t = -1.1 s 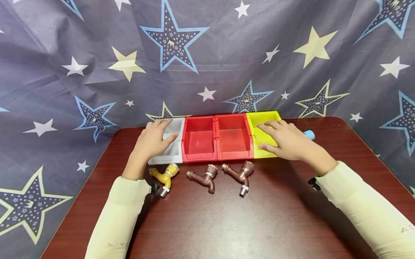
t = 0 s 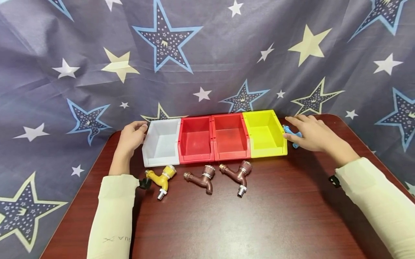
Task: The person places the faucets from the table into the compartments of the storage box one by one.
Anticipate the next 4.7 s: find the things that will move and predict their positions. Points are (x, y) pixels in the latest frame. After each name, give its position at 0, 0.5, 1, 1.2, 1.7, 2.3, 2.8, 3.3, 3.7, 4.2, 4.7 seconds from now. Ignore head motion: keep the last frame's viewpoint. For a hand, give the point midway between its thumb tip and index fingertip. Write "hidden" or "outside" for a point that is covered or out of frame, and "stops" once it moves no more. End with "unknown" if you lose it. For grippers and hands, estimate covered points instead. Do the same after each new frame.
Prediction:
light blue plastic faucet: (294, 135) (294, 135) (294, 135) (294, 135) (293, 137) (294, 138) (294, 138) (293, 137) (292, 136) (294, 128) (292, 117)
left hand: (142, 124) (144, 129) (145, 133) stops
right hand: (278, 127) (284, 130) (285, 135) (284, 137) (284, 138) (283, 140) (282, 142) (283, 142) (283, 142) (285, 135) (284, 127)

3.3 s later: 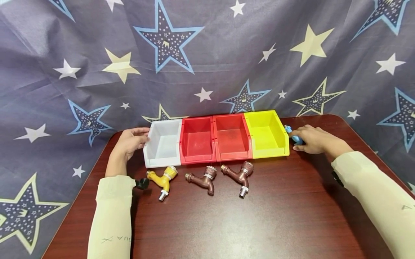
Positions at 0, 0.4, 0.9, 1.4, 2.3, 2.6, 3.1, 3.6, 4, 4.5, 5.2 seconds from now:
light blue plastic faucet: (296, 138) (296, 137) (299, 129) (297, 119) (278, 120) (270, 123) (263, 130) (260, 132) (259, 133) stops
right hand: (284, 143) (284, 142) (287, 135) (286, 127) (269, 129) (263, 133) (255, 139) (253, 141) (252, 142) stops

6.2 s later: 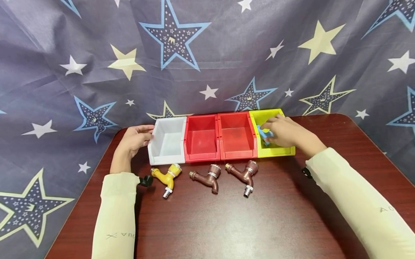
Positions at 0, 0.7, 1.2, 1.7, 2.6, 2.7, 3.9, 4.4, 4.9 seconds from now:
brown faucet with silver nozzle: (244, 176) (244, 176) (244, 176) (244, 176) (244, 176) (244, 176) (243, 181) (244, 165) (244, 150)
right hand: (257, 135) (249, 136) (243, 146) (238, 161) (233, 185) (233, 185) (237, 190) (236, 177) (236, 162)

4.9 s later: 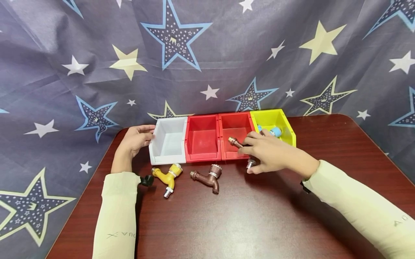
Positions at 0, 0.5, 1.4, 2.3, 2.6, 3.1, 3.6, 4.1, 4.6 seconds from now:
brown faucet with silver nozzle: (244, 150) (241, 141) (234, 134) (232, 137) (231, 137) (231, 139) (231, 139) (232, 139) (234, 137)
right hand: (236, 162) (232, 152) (221, 141) (220, 140) (220, 142) (223, 144) (223, 144) (223, 143) (222, 138)

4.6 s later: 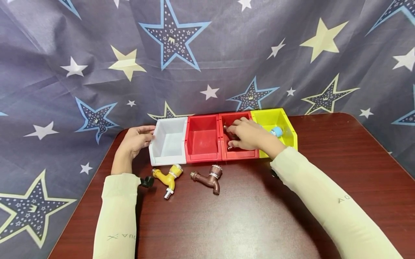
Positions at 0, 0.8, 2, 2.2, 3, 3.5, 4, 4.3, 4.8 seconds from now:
left hand: (151, 132) (151, 132) (151, 132) (151, 132) (151, 131) (151, 131) (170, 125) (187, 131) (204, 154)
right hand: (222, 138) (235, 129) (280, 116) (283, 117) (281, 123) stops

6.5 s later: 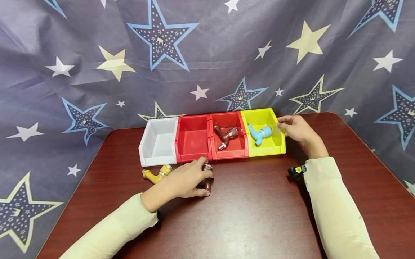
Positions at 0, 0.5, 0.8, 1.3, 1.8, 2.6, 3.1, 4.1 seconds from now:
brown faucet with plain spout: (206, 182) (205, 183) (204, 184) (197, 167) (196, 150) (196, 141) stops
left hand: (206, 186) (206, 187) (205, 186) (200, 170) (195, 154) (195, 144) stops

